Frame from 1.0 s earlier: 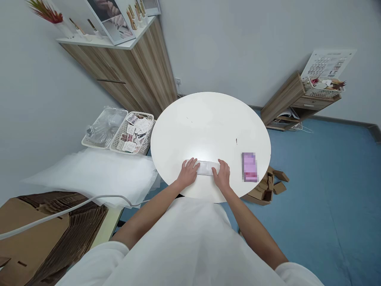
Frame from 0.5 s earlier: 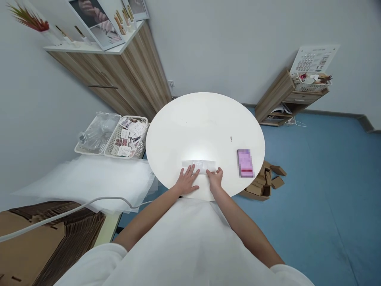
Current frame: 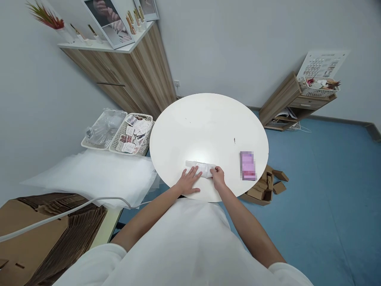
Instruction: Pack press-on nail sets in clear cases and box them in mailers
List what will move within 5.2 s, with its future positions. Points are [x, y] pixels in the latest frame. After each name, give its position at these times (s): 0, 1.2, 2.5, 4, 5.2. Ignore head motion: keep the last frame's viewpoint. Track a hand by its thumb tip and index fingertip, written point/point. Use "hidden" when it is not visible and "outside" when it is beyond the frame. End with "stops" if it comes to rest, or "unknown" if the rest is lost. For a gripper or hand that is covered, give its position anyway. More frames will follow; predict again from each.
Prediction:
white foam-wrapped nail case: [202, 169] [198, 171] [200, 171] [200, 173] [176, 162]
right hand: [212, 170]/[212, 169] [205, 177]/[206, 168] [205, 173]/[203, 167] [205, 177]/[206, 172] [178, 160]/[179, 158]

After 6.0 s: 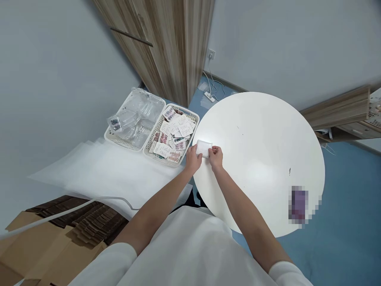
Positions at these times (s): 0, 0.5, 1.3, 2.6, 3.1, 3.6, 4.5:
brown cardboard mailer box: [42, 250] [42, 250] [42, 250] [42, 250] [54, 253] [32, 271] [52, 275]
left hand: [201, 154]/[199, 145] [204, 155]/[198, 143] [218, 208]/[215, 195] [93, 279]/[81, 270] [86, 283]/[75, 270] outside outside
right hand: [210, 149]/[212, 148] [212, 146]/[212, 145] [242, 206]/[242, 192] [100, 263]/[88, 252] [83, 249]/[83, 245] [62, 283]/[76, 255] outside/[79, 253]

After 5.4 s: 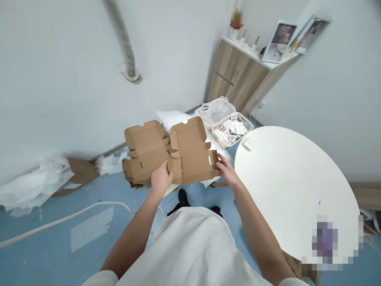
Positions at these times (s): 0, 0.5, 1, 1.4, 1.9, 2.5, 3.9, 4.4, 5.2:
brown cardboard mailer box: [192, 153] [279, 176] [289, 197] [289, 194] [288, 192] [286, 194] [286, 190] [281, 188] [279, 187]
left hand: [171, 171]/[169, 162] [245, 175]/[243, 164] [264, 188]/[262, 179] [265, 185]/[261, 174] [262, 201]/[269, 200] [265, 202]/[275, 196] [264, 191]/[259, 172] [258, 179]/[259, 175] [260, 182]/[258, 179]
right hand: [218, 164]/[219, 154] [300, 201]/[289, 193] [304, 225]/[298, 216] [299, 224]/[307, 221] [299, 214]/[302, 206] [296, 206]/[292, 197] [275, 211]/[288, 194] [268, 207]/[282, 191] [265, 205]/[280, 189]

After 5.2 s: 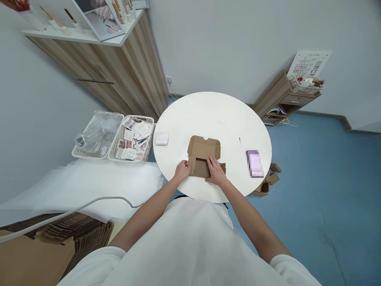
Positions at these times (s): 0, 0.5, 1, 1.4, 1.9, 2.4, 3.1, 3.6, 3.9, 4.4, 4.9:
brown cardboard mailer box: [204, 158] [204, 158] [210, 157] [213, 158] [214, 159] [213, 159] [215, 157] [216, 151] stops
left hand: [189, 167]/[188, 164] [192, 169]/[192, 167] [208, 180]/[201, 156] [209, 179]/[203, 156] [212, 180]/[203, 157] [215, 181]/[204, 158] [209, 176]/[200, 169] [208, 169]/[203, 162] [209, 171]/[202, 163] [179, 163]/[176, 160] [161, 143]/[155, 137]
right hand: [206, 181]/[207, 159] [210, 181]/[209, 159] [217, 180]/[214, 158] [232, 170]/[238, 160] [231, 171]/[228, 164] [228, 168]/[227, 163] [230, 171]/[230, 166] [231, 169]/[230, 165] [229, 171]/[231, 165] [207, 173]/[211, 161] [169, 141]/[173, 138]

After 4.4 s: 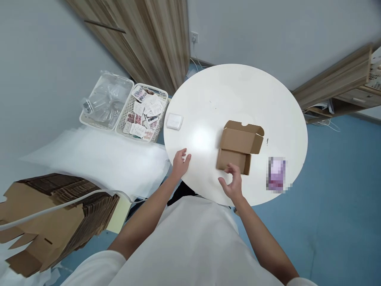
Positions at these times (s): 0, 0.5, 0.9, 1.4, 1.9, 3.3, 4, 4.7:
white foam-wrapped nail case: [174, 122] [175, 121] [177, 124] [204, 148] [238, 161] [241, 167] [241, 167] hidden
brown cardboard mailer box: [238, 150] [238, 150] [238, 150] [238, 150] [238, 150] [235, 154] [235, 159] [236, 168]
left hand: [190, 155]/[187, 149] [174, 126]/[167, 117] [175, 130]/[171, 122] [198, 152]/[195, 144] [228, 163]/[228, 156] [221, 148]/[217, 141] [218, 159]/[224, 145] [214, 161]/[221, 158]
right hand: [220, 177]/[228, 164] [183, 126]/[187, 123] [182, 130]/[185, 125] [210, 156]/[213, 149] [241, 168]/[242, 162] [260, 155]/[260, 150] [257, 164]/[253, 151] [259, 174]/[252, 162]

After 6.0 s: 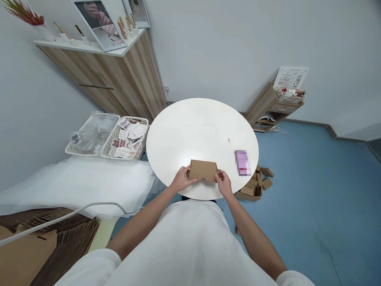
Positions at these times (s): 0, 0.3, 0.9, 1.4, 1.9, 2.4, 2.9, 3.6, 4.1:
left hand: [196, 181]/[193, 165] [193, 172]/[193, 167] [192, 164]/[190, 156] [192, 164]/[192, 157] [191, 166]/[192, 157] [189, 164]/[188, 158] [186, 172]/[188, 165] [195, 174]/[191, 167] [196, 176]/[192, 168]
right hand: [217, 176]/[218, 170] [217, 171]/[216, 167] [216, 162]/[214, 169] [216, 164]/[213, 162] [214, 167]/[214, 162] [215, 166]/[214, 164] [214, 173]/[214, 167] [218, 174]/[221, 172] [216, 176]/[219, 171]

